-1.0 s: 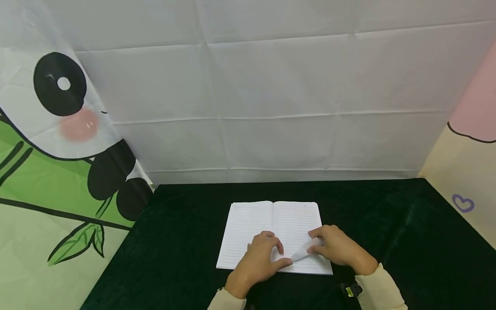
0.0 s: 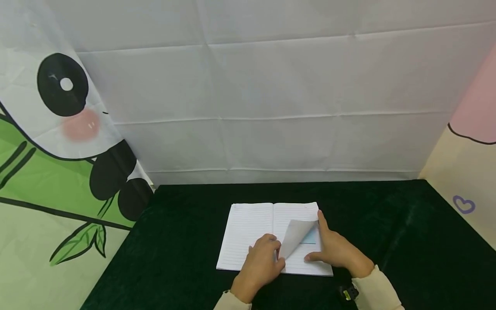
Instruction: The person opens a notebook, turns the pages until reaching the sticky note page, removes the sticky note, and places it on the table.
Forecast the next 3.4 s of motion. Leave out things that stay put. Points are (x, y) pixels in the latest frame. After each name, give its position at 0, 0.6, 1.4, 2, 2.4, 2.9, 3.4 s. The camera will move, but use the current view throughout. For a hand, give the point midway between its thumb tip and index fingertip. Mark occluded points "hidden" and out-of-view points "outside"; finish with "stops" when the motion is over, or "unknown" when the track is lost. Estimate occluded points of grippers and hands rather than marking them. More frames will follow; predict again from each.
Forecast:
white lined notebook page: (292, 229) (279, 227) (255, 228) (251, 233) stops
light blue sticky note: (309, 237) (309, 237) (309, 237) (309, 237) (309, 237) (290, 225) (297, 222)
left hand: (275, 259) (259, 238) (226, 242) (226, 246) (226, 249) (230, 252) (233, 247)
right hand: (305, 233) (303, 241) (304, 239) (304, 240) (298, 236) (284, 232) (300, 221)

